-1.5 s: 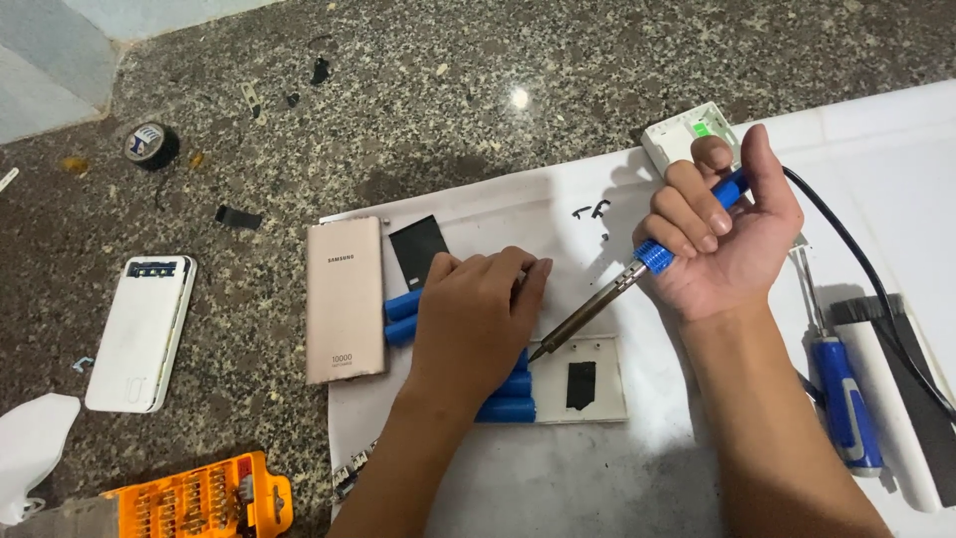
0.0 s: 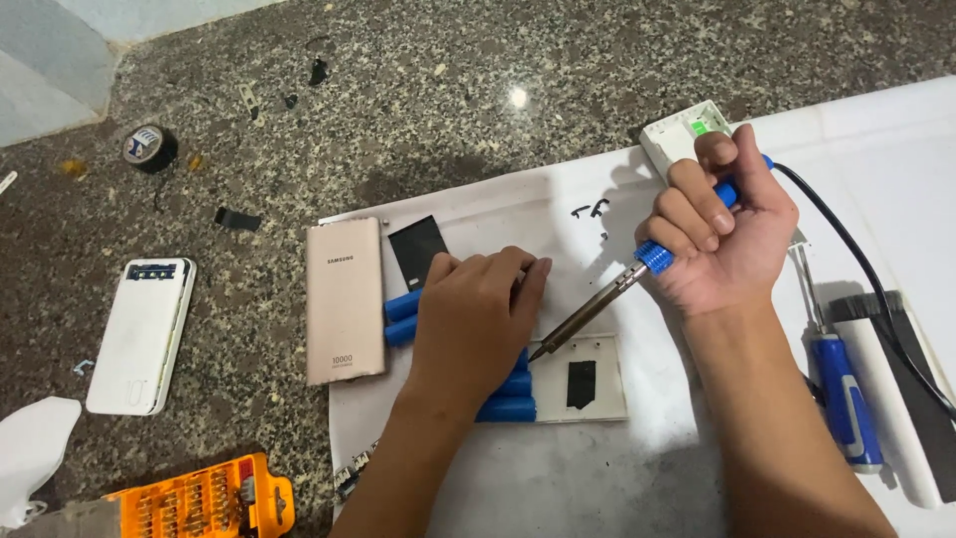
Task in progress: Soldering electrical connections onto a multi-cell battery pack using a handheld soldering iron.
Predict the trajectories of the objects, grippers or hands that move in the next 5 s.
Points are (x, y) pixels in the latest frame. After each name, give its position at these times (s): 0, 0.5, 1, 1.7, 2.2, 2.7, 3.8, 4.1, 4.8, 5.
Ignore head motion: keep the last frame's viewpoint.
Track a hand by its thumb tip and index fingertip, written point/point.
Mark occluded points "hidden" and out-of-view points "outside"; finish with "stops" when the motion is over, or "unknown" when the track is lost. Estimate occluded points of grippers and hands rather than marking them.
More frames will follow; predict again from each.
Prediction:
right hand: (744, 128)/(729, 162) (753, 128)/(740, 155) (732, 133)/(720, 162) (728, 133)/(717, 163) stops

